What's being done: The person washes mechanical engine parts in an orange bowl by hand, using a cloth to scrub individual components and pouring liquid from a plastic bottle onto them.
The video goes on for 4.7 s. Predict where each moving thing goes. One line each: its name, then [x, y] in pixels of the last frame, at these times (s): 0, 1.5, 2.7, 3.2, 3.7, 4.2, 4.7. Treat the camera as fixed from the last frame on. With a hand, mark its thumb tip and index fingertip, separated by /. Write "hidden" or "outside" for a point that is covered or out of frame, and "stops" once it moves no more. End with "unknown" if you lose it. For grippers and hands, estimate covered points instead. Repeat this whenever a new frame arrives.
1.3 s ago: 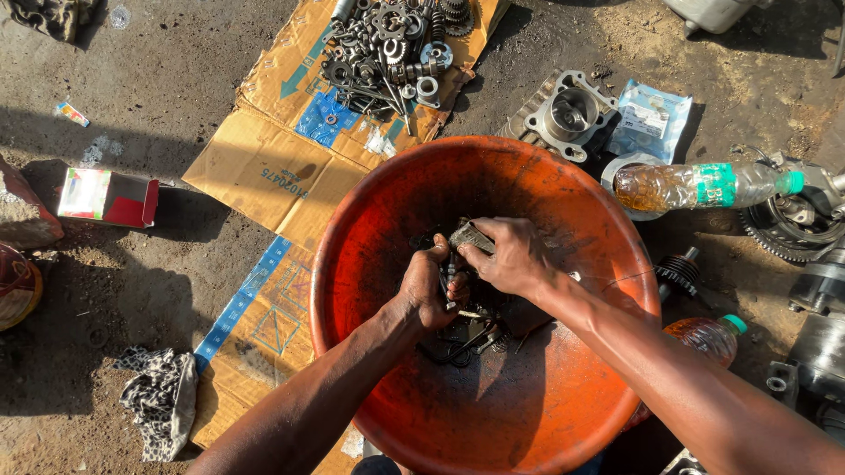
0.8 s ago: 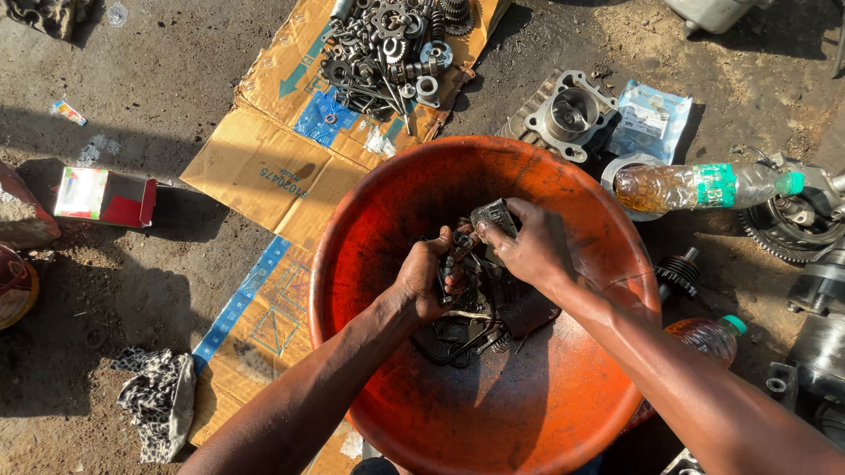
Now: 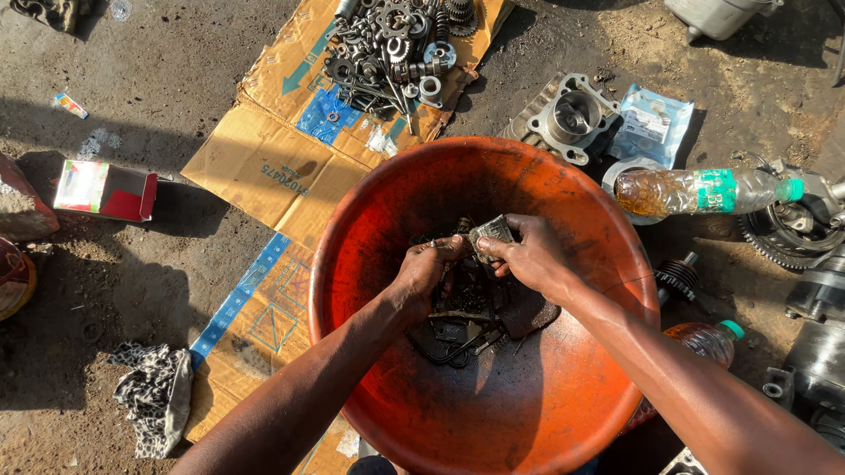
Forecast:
grey scrubbing pad: [491, 236] [508, 240] [503, 239] [502, 255] [496, 237] [495, 221] [494, 234]
handful of small metal engine parts and bolts: [453, 251] [419, 246] [441, 266] [440, 250] [430, 234] [422, 223] [452, 245]
left hand: [457, 236]/[469, 247] [430, 211]/[423, 234] [445, 226]/[454, 230] [438, 223]/[439, 224] [433, 211]/[433, 227] [441, 209]/[444, 226] [466, 246]/[459, 260]
right hand: [480, 240]/[483, 242] [521, 330]/[514, 329] [503, 236]/[505, 225] [511, 268]/[509, 249] [501, 250]/[496, 254] [482, 239]/[480, 236] [481, 253]/[485, 231]

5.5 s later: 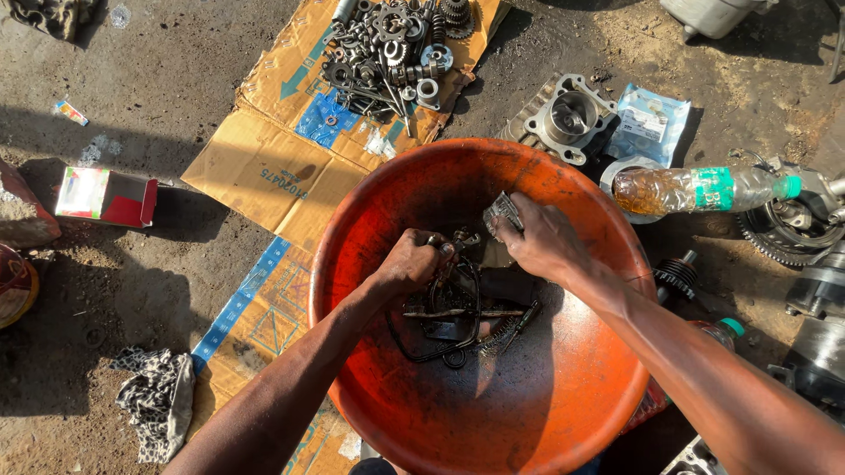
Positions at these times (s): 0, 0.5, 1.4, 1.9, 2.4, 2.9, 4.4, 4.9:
grey scrubbing pad: [502, 215] [483, 233] [485, 227] [477, 231] [502, 246] hidden [509, 238] [509, 238]
handful of small metal engine parts and bolts: [442, 248] [445, 248] [444, 246] [440, 247] [422, 251] [421, 247] [423, 257] [438, 255]
dirty white toothbrush: [463, 313] [463, 313] [463, 313] [463, 313] [463, 313] [463, 313] hidden [483, 266]
greasy yellow and black tool: [454, 253] [454, 253] [454, 253] [454, 253] [454, 253] [474, 244] hidden hidden
left hand: [452, 244]/[457, 260] [455, 253]/[462, 263] [456, 243]/[463, 257] [451, 245]/[461, 255] [428, 249]/[437, 260] [428, 247]/[438, 256] [433, 263]/[410, 256] [446, 261]/[447, 272]
right hand: [493, 223]/[502, 225] [480, 236]/[488, 234] [485, 232]/[494, 229] [483, 240]/[490, 235] [516, 251]/[523, 226] [483, 260]/[496, 247] [512, 296]/[489, 273] [476, 261]/[477, 269]

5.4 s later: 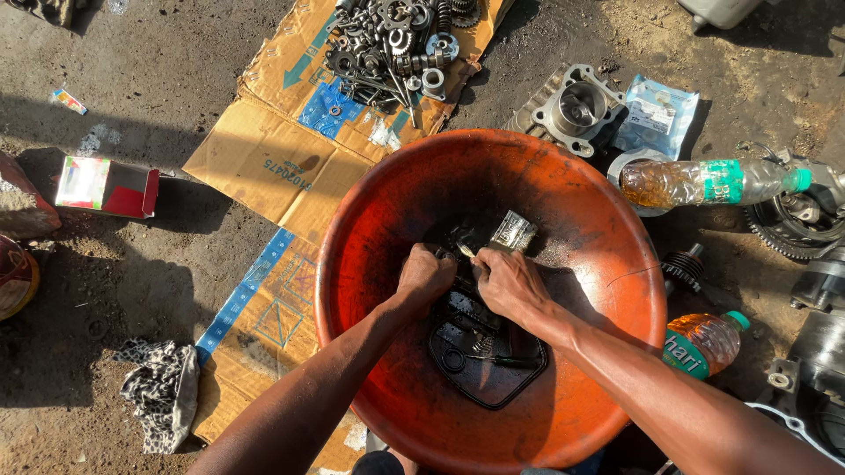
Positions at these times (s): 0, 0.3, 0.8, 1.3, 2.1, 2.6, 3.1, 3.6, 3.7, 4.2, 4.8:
dirty white toothbrush: [487, 269] [488, 275] [494, 288] [491, 277] [493, 275] [491, 278] [493, 292] [492, 294] [496, 273] [524, 253] [522, 252]
left hand: [449, 265]/[439, 256] [449, 265]/[442, 266] [449, 264]/[435, 255] [449, 264]/[443, 265] [456, 264]/[439, 263] [454, 264]/[452, 268] [457, 263]/[451, 264] [457, 260]/[443, 257] [457, 261]/[445, 264] [464, 259]/[469, 260] [479, 247]/[472, 260]
right hand: [485, 269]/[486, 276] [484, 270]/[481, 268] [486, 271]/[481, 265] [486, 267]/[485, 266] [489, 269]/[487, 274] [484, 268]/[484, 276] [478, 274]/[476, 274] [485, 279]/[484, 280] [493, 274]/[489, 276] [490, 264]/[490, 252] [486, 261]/[488, 263]

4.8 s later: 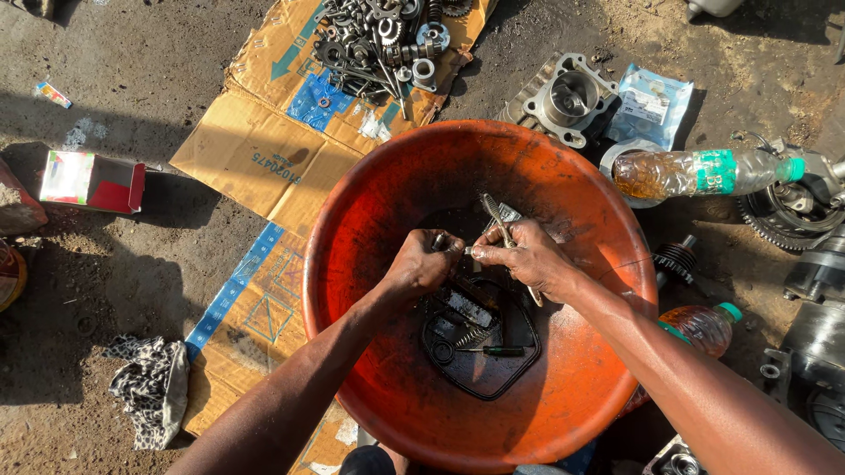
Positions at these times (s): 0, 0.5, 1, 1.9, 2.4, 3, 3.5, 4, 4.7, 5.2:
handful of small metal engine parts and bolts: [444, 245] [436, 238] [439, 241] [438, 228] [437, 231] [430, 225] [427, 234] [435, 235] [416, 229] [431, 231]
dirty white toothbrush: [511, 247] [500, 246] [502, 250] [501, 245] [498, 237] [499, 247] [504, 236] [494, 242] [506, 236] [485, 244]
left hand: [468, 242]/[462, 255] [456, 240]/[460, 243] [456, 236]/[448, 255] [451, 223]/[459, 225] [448, 221]/[448, 247] [451, 216]/[449, 237] [440, 226]/[441, 240] [455, 233]/[450, 255] [426, 224]/[428, 239] [443, 232]/[447, 244]
right hand: [475, 256]/[478, 258] [463, 245]/[474, 258] [471, 251]/[467, 253] [479, 229]/[473, 238] [476, 228]/[467, 224] [479, 259]/[472, 242] [471, 242]/[468, 233] [470, 239]/[476, 245] [494, 230]/[489, 241] [473, 233]/[473, 238]

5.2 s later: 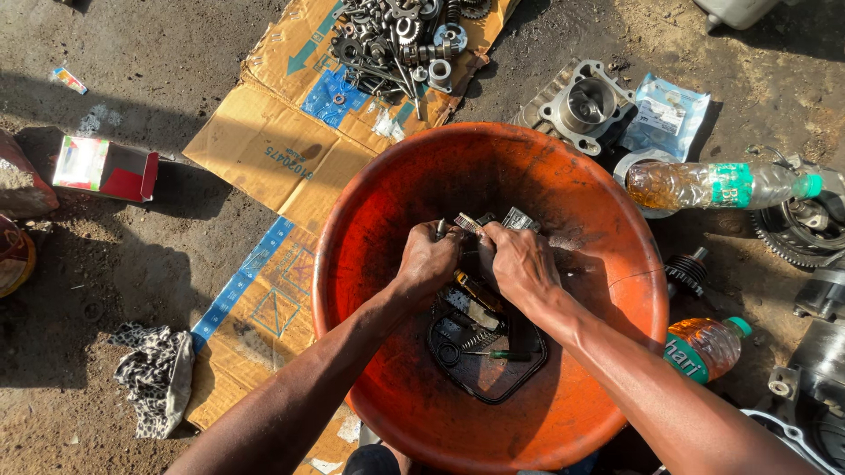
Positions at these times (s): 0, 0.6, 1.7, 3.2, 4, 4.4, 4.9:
handful of small metal engine parts and bolts: [445, 232] [442, 234] [451, 239] [444, 233] [420, 228] [395, 220] [413, 243]
dirty white toothbrush: [499, 247] [495, 250] [505, 253] [517, 300] stops
left hand: [457, 233]/[461, 245] [452, 235]/[457, 248] [461, 242]/[458, 252] [474, 230]/[473, 235] [441, 225]/[429, 247] [415, 213]/[411, 236] [399, 189]/[415, 217]
right hand: [487, 235]/[487, 241] [490, 246]/[482, 252] [506, 252]/[492, 242] [505, 226]/[506, 228] [489, 243]/[480, 237] [484, 224]/[466, 209] [471, 228]/[470, 215]

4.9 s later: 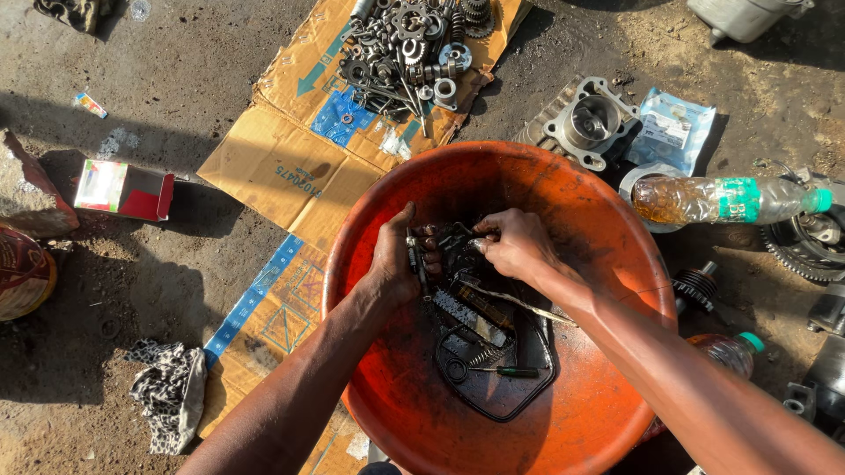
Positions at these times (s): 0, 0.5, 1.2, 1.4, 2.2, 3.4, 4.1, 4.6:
handful of small metal engine parts and bolts: [420, 257] [449, 258] [447, 258] [448, 251] [452, 254] [469, 274] [475, 276] [464, 264]
clear green-capped plastic bottle partly filled with amber liquid: [729, 199] [729, 199] [729, 199] [729, 199] [740, 209] [569, 209] [578, 208] [566, 224]
left hand: [406, 205]/[422, 232] [442, 214]/[455, 237] [451, 222]/[459, 233] [433, 202]/[454, 226] [440, 207]/[456, 229] [459, 239]/[479, 253] [470, 245]/[490, 245] [465, 227]/[473, 238]
right hand: [476, 243]/[476, 229] [500, 247]/[502, 241] [512, 267]/[498, 254] [528, 285]/[502, 269] [696, 227]/[669, 176] [612, 148]/[604, 149] [608, 143]/[610, 149] [607, 151]/[599, 151]

